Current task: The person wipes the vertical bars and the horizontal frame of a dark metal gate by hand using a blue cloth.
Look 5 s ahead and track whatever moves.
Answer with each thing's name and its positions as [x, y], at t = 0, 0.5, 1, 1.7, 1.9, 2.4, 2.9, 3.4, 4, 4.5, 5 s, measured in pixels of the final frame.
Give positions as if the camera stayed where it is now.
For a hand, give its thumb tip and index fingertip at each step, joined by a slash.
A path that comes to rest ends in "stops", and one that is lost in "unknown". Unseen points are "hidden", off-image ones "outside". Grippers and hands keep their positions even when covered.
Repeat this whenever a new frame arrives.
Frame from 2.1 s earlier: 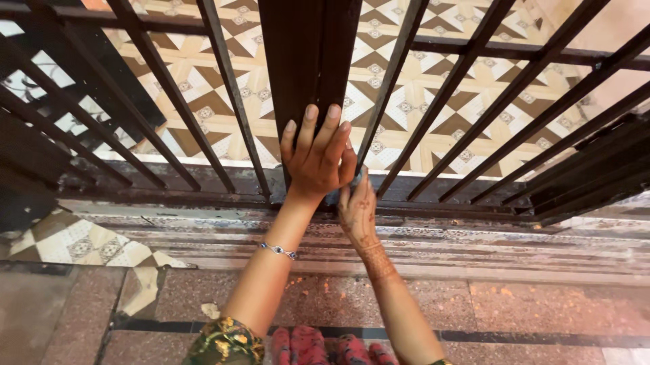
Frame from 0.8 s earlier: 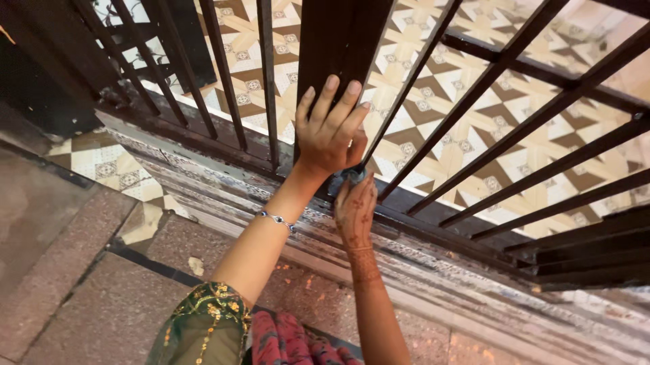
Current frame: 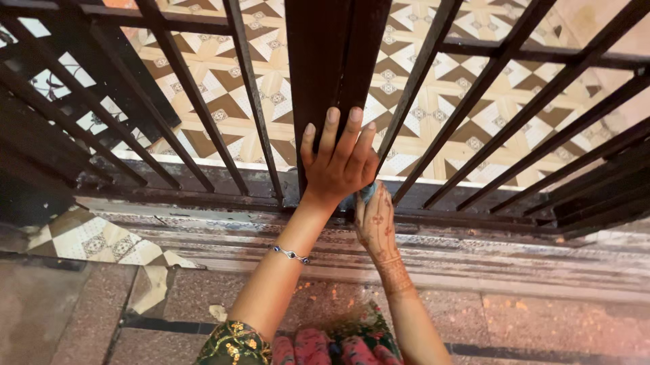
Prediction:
blue cloth: [367, 192] [397, 231] [372, 196] [404, 200] [470, 204] [449, 228] [423, 211] [515, 96] [463, 111] [458, 126] [430, 160]
left hand: [364, 140]/[370, 121] [364, 139]/[370, 117] [365, 143]/[373, 120] [366, 141]/[371, 113] [366, 139]/[371, 111] [359, 140]/[363, 112] [360, 138]/[368, 111] [364, 139]/[371, 114] [388, 143]/[395, 125] [400, 153]/[415, 125] [398, 155]/[412, 123]
right hand: [364, 204]/[364, 185] [399, 234]/[409, 222] [354, 224]/[367, 200] [392, 235]/[401, 200] [446, 230]/[471, 212] [444, 233]/[453, 226] [453, 210]/[447, 202] [576, 114]/[569, 103] [471, 126]/[475, 107] [454, 120]/[452, 118] [421, 155]/[429, 144]

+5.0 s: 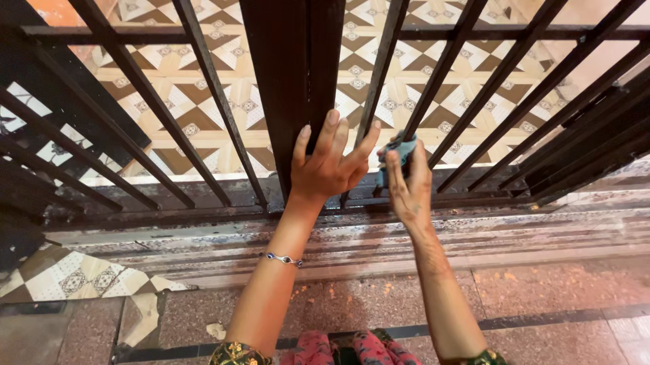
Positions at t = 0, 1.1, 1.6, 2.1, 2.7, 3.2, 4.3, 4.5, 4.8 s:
blue cloth: [397, 154] [374, 176] [364, 184] [362, 182] [503, 166] [441, 123] [430, 151] [417, 165] [401, 190]
left hand: [366, 153]/[375, 122] [365, 156]/[371, 124] [356, 150]/[367, 124] [385, 173]/[413, 147] [391, 158]/[403, 140] [388, 161]/[406, 136] [396, 149]/[405, 136] stops
right hand: [389, 151]/[395, 139] [371, 184]/[378, 171] [358, 193]/[377, 178] [363, 191]/[372, 179] [514, 173]/[511, 148] [438, 128]/[440, 114] [429, 148]/[427, 144] [414, 163]/[412, 160] [401, 184]/[406, 175]

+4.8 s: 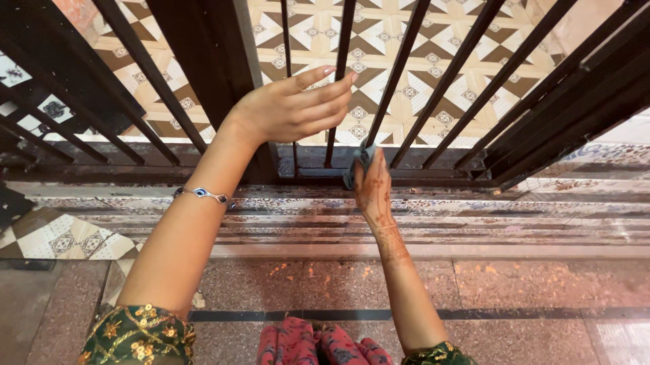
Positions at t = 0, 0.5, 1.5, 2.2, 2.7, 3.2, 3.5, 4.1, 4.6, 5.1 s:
blue cloth: [361, 162] [487, 36] [433, 94] [407, 134] [396, 154] [556, 107] [539, 39] [473, 106] [454, 129] [433, 152]
right hand: [360, 156]/[367, 148] [489, 36]/[523, 12] [429, 92]/[432, 89] [403, 130]/[406, 130] [394, 149]/[399, 146] [539, 110]/[566, 95] [532, 41]/[535, 38] [471, 103]/[475, 97] [452, 124]/[452, 121] [431, 150]/[435, 147]

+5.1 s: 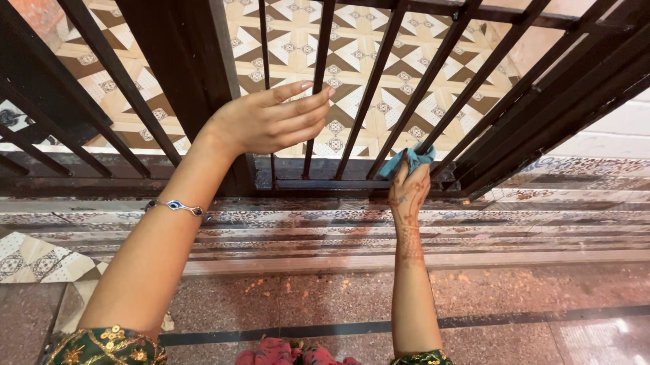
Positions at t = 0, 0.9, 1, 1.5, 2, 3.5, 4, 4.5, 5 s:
blue cloth: [409, 160] [559, 53] [553, 58] [503, 103] [464, 142] [556, 87] [539, 107] [512, 132] [479, 159]
right hand: [407, 158]/[410, 156] [543, 63]/[586, 41] [533, 65]/[564, 51] [490, 106]/[495, 100] [451, 141]/[453, 139] [536, 97]/[583, 89] [522, 114]/[559, 111] [500, 130]/[503, 130] [468, 159]/[481, 154]

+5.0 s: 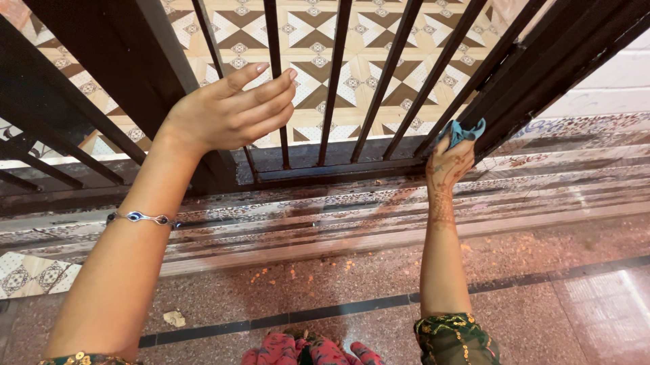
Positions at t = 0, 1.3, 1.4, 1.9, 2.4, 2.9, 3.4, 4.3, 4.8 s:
blue cloth: [462, 132] [439, 136] [437, 131] [648, 66] [541, 84] [455, 160] [368, 177] [318, 188] [412, 160]
left hand: [278, 108]/[284, 98] [277, 108]/[279, 95] [278, 110]/[278, 93] [265, 135]/[270, 110] [254, 115]/[260, 100] [264, 110]/[266, 101] [268, 113]/[271, 104] [268, 116]/[264, 106] [269, 113]/[268, 102]
right hand: [451, 132]/[464, 127] [446, 158]/[448, 150] [444, 158]/[447, 146] outside [527, 99]/[549, 90] [450, 162]/[475, 161] [359, 184]/[371, 179] [320, 203]/[320, 193] [400, 170]/[408, 161]

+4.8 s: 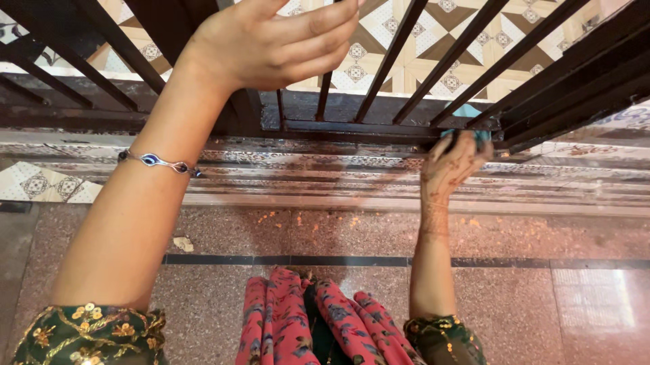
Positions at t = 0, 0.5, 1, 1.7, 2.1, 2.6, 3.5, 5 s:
blue cloth: [466, 126] [337, 117] [349, 126] [464, 106] [470, 107] [400, 108] [295, 116] outside
left hand: [331, 45]/[334, 29] [331, 47]/[329, 31] [332, 47]/[333, 32] [328, 34]/[323, 31] [327, 33]/[323, 28] [325, 35]/[326, 23] [323, 50]/[324, 27] [323, 58]/[331, 36]
right hand: [448, 136]/[460, 126] [317, 139]/[311, 116] [345, 142]/[334, 122] [450, 141]/[461, 118] [448, 147]/[460, 122] [387, 141]/[389, 113] [288, 153]/[281, 121] outside

